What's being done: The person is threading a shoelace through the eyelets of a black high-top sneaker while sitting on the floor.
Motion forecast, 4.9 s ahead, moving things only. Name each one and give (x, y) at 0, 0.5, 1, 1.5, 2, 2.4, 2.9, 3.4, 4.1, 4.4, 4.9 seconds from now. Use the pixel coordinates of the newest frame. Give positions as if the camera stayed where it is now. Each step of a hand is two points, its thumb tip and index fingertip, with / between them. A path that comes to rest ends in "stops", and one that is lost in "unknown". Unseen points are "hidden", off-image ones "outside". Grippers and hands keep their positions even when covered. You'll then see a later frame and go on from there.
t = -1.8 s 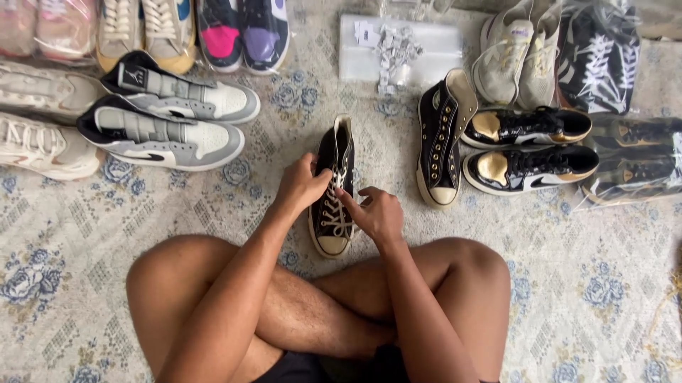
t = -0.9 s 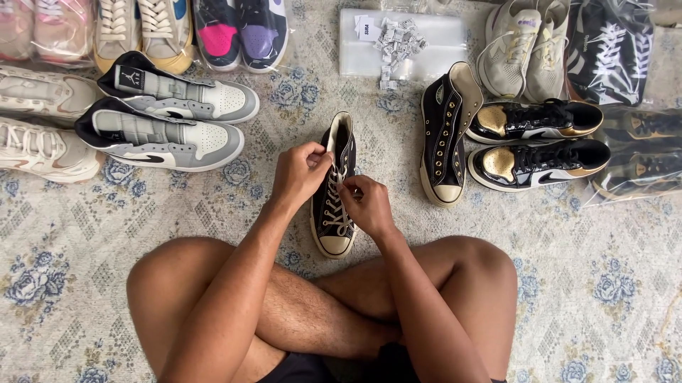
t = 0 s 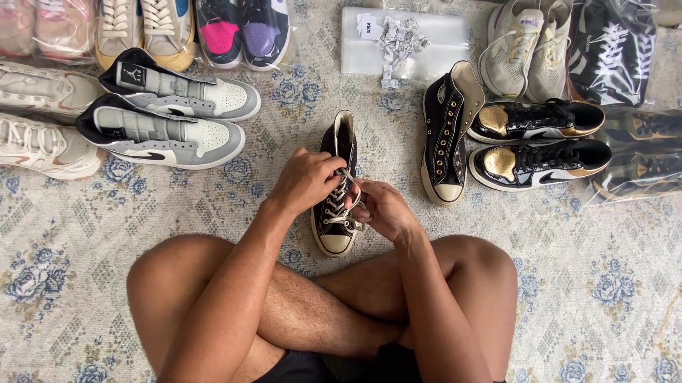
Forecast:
white shoelace: (343, 194) (347, 195) (341, 196) (342, 197) (325, 175) (322, 183) (326, 192) (334, 188) (332, 183) (336, 180) (339, 180)
left hand: (335, 176)/(342, 166) (323, 215)/(316, 223) (343, 184)/(342, 192) (334, 192)/(334, 203) (289, 173)/(285, 183) (294, 199)/(294, 208) (303, 215)/(306, 221) (286, 177)/(288, 182) (272, 150)/(268, 148) (293, 142)/(289, 138) (305, 123)/(308, 122)
right hand: (361, 180)/(358, 189) (364, 186)/(360, 198) (338, 202)/(332, 211) (344, 188)/(336, 162) (342, 195)/(339, 170) (343, 184)/(336, 163) (340, 186)/(337, 169) (363, 208)/(366, 199) (369, 213)/(371, 209) (368, 217)/(372, 211) (369, 223)/(370, 213)

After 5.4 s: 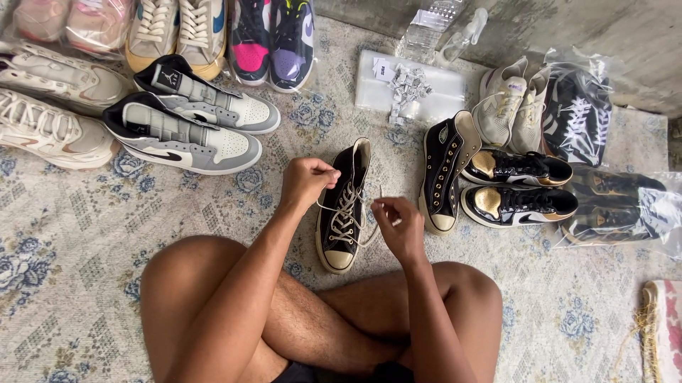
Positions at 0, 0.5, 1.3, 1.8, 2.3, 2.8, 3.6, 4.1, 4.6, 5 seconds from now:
white shoelace: (344, 207) (346, 207) (340, 209) (341, 192) (340, 175) (350, 179) (369, 194) (370, 229) (346, 233) (338, 228)
left hand: (334, 176)/(334, 171) (339, 183)/(342, 178) (347, 179)/(346, 169) (336, 151)/(333, 156) (296, 114)/(301, 113) (333, 145)/(328, 132) (341, 180)/(348, 160) (349, 186)/(352, 167) (344, 177)/(344, 186) (342, 192)/(344, 196)
right hand: (373, 205)/(376, 204) (363, 178)/(363, 179) (356, 184)/(355, 178) (364, 178)/(366, 179) (372, 175)/(372, 177) (415, 177)/(408, 182) (489, 274)/(484, 274) outside outside (318, 381)/(314, 379)

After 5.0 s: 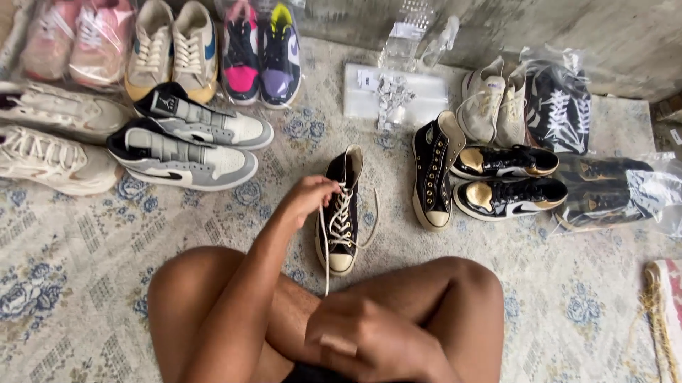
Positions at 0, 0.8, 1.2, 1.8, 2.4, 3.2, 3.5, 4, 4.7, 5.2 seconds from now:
black high-top sneaker: (340, 213) (328, 205) (334, 200) stops
white shoelace: (332, 218) (328, 206) (328, 194) (331, 193) (342, 192) (345, 196) (348, 196) (344, 193) (346, 186) (325, 201)
left hand: (335, 188)/(338, 191) (333, 183)/(320, 181) (310, 191)/(307, 197) (297, 187)/(294, 190) (322, 194)/(319, 190) (323, 199)/(329, 195) (332, 212)/(334, 207) (309, 196)/(306, 200) (346, 209)/(347, 210) (281, 223)/(282, 221)
right hand: (322, 351)/(318, 348) (326, 204)/(336, 205) (326, 205)/(329, 206) (327, 214)/(329, 217) (355, 203)/(356, 206) (351, 221)/(353, 225) (363, 206)/(367, 208) (365, 191)/(374, 196) (356, 202)/(355, 203) (366, 207)/(364, 208)

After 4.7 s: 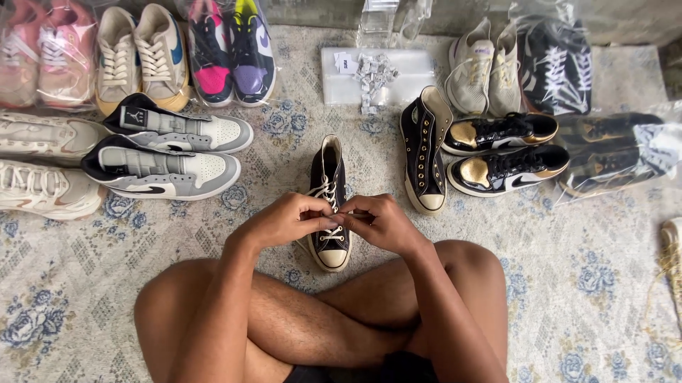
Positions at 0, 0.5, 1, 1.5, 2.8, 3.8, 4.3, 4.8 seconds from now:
white shoelace: (329, 202) (318, 213) (316, 215) (312, 221) (331, 210) stops
left hand: (332, 227)/(334, 227) (273, 240)/(275, 238) (293, 241)/(302, 242) (275, 232)/(279, 231) (339, 222)/(335, 229) (315, 198)/(314, 195) (326, 192)/(324, 197) (337, 200)/(334, 206)
right hand: (342, 219)/(340, 219) (353, 222)/(352, 223) (309, 246)/(306, 229) (338, 226)/(338, 227) (353, 215)/(353, 215) (355, 184)/(361, 181) (347, 189)/(349, 170) (342, 199)/(339, 188)

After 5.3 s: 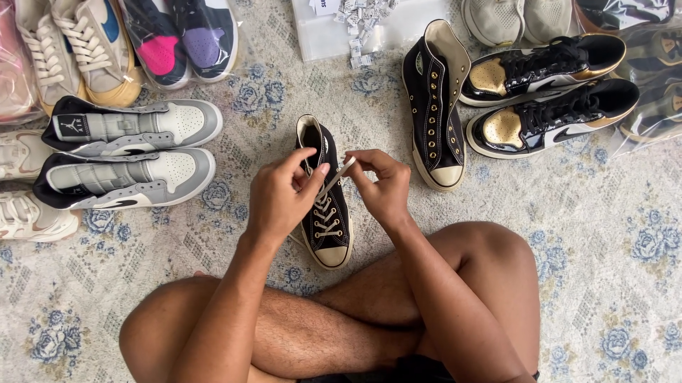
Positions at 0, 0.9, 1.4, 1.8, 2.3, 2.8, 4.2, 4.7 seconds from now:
left hand: (323, 170)/(316, 157) (302, 160)/(310, 169) (312, 168)/(313, 157) (310, 169)/(320, 170) (305, 161)/(306, 163) (284, 172)/(290, 172) (283, 171)/(288, 169) (291, 169)/(287, 157)
right hand: (351, 161)/(349, 157) (354, 157)/(344, 155) (339, 165)/(334, 161) (347, 163)/(343, 157) (338, 167)/(334, 161) (325, 183)/(322, 178) (329, 176)/(325, 177) (343, 167)/(339, 167)

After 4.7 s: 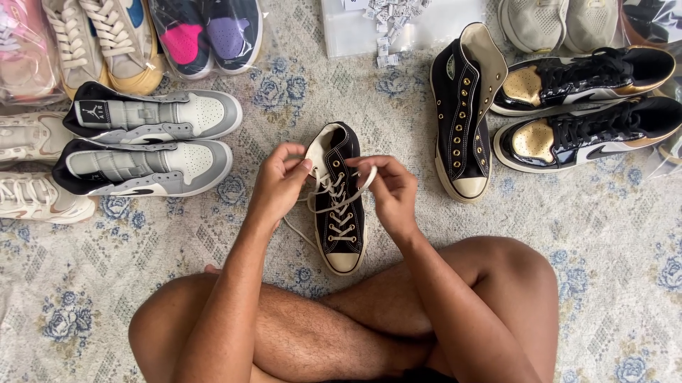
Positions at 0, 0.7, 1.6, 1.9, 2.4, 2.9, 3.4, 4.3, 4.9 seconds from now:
white shoelace: (338, 199) (338, 195) (339, 197) (339, 202) (340, 205) (340, 205) (345, 213) (333, 186) (326, 187)
left hand: (307, 163)/(303, 151) (331, 166)/(330, 170) (331, 172)/(335, 166) (338, 173)/(337, 167) (327, 163)/(330, 134) (341, 159)/(341, 144) (351, 168)/(348, 166) (294, 150)/(287, 152) (293, 146)/(285, 148)
right hand: (361, 165)/(357, 165) (356, 170)/(356, 161) (346, 175)/(348, 165) (339, 180)/(358, 157) (362, 162)/(354, 161) (364, 160)/(356, 163) (361, 159)/(352, 166) (357, 163)/(351, 161) (345, 236)/(348, 213)

